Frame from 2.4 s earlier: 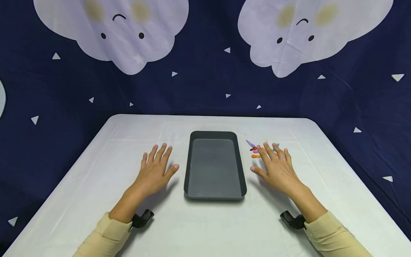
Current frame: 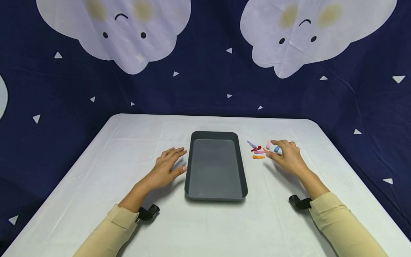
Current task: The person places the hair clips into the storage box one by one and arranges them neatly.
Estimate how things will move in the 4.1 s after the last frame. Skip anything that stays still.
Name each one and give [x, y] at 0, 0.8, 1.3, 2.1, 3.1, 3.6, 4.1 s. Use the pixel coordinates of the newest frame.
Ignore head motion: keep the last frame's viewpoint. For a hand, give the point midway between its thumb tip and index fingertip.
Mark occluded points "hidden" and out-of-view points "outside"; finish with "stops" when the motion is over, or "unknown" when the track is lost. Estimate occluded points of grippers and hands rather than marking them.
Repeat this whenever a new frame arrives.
light pink hair clip: [268, 145] [268, 145] [268, 145] [268, 145] [268, 145] [267, 143] [256, 135]
left hand: [187, 160] [188, 162] [189, 165] [191, 167] [190, 168] [190, 172] [190, 173]
right hand: [270, 148] [271, 145] [271, 143] [269, 143] [269, 144] [268, 142] [256, 135]

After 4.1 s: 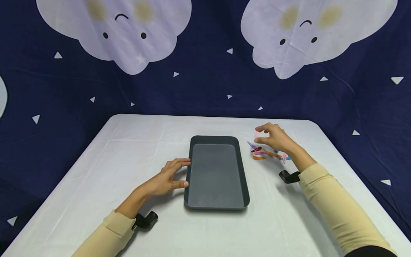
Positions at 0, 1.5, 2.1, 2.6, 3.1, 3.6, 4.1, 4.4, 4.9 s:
light pink hair clip: [256, 136] [203, 144] [196, 152] [195, 157] [193, 159] stops
right hand: [256, 135] [202, 142] [195, 151] [193, 156] [192, 159] [192, 161] [192, 160] [192, 159] [201, 150]

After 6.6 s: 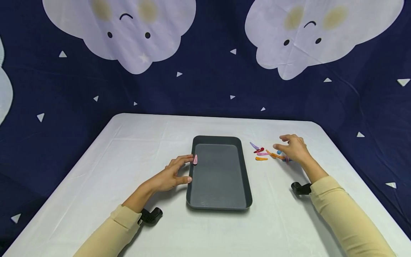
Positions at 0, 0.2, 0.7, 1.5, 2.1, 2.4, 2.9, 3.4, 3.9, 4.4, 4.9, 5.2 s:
blue hair clip: [279, 151] [279, 151] [279, 151] [280, 150] [281, 150] [280, 150] [280, 148] [268, 142] [247, 138] [223, 139] [211, 144] [206, 148]
right hand: [277, 141] [279, 143] [280, 146] [282, 149] [281, 149] [282, 149] [280, 147] [269, 141] [247, 138] [222, 139] [210, 144] [205, 147]

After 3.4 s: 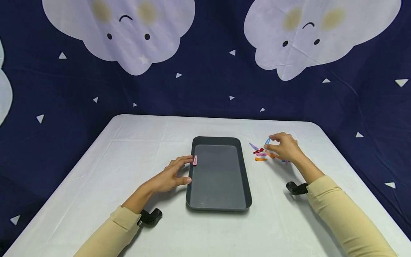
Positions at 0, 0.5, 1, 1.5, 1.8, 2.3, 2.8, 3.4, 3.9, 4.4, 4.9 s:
blue hair clip: [267, 143] [246, 138] [222, 140] [210, 145] [206, 148] [201, 154] [200, 157] [199, 160] stops
right hand: [268, 142] [247, 138] [222, 140] [210, 145] [205, 148] [201, 154] [200, 157] [198, 160] stops

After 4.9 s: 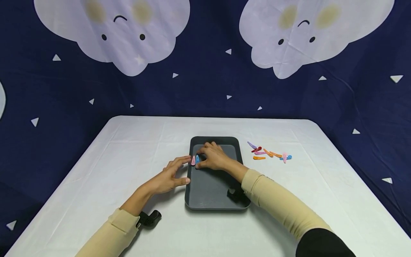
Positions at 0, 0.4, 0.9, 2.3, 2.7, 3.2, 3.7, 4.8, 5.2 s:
right hand: [196, 160] [197, 158] [206, 145] [262, 142] [269, 146] [273, 150] [274, 151] [269, 152] [269, 152]

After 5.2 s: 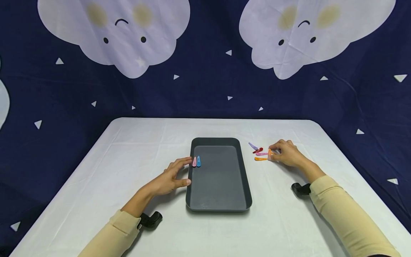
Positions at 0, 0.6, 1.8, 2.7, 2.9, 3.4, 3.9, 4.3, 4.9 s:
orange hair clip: [270, 155] [267, 150] [233, 143] [207, 150] [205, 153] [203, 158] [203, 160] stops
right hand: [270, 153] [268, 148] [232, 143] [206, 149] [204, 151] [203, 157] [203, 160] stops

